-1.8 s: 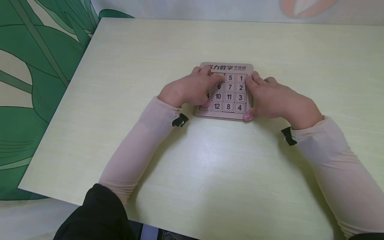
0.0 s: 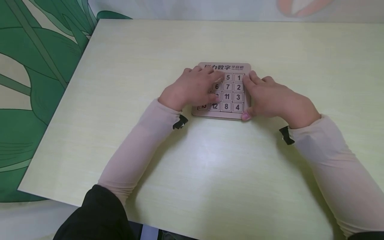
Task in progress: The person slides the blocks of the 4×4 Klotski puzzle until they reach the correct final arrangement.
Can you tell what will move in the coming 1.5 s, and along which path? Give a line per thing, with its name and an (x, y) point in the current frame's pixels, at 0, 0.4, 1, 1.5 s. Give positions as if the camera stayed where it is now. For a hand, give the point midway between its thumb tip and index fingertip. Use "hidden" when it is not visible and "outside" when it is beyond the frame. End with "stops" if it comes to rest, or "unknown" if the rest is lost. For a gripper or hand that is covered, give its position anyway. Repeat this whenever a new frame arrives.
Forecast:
left hand: (221, 90) (226, 92) (218, 91) (229, 89)

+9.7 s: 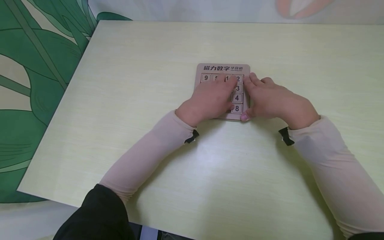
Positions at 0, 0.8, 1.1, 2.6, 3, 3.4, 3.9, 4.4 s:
left hand: (231, 97) (229, 107) (228, 108) (219, 93) (220, 92) (222, 88) (216, 84) (213, 77)

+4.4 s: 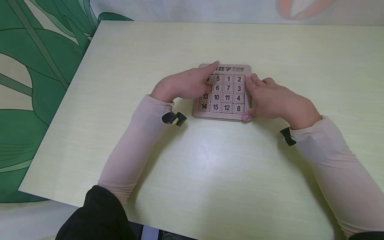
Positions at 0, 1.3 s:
left hand: (214, 78) (219, 86)

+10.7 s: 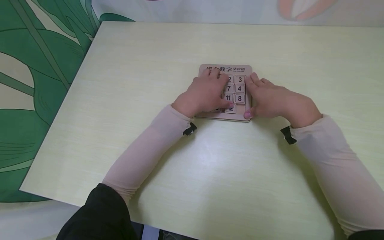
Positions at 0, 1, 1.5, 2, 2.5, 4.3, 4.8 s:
number 12 tile: (230, 109) hidden hidden (240, 109) stops
left hand: (227, 95) (233, 105) (236, 117) (240, 111) (243, 109) (213, 91) (212, 89)

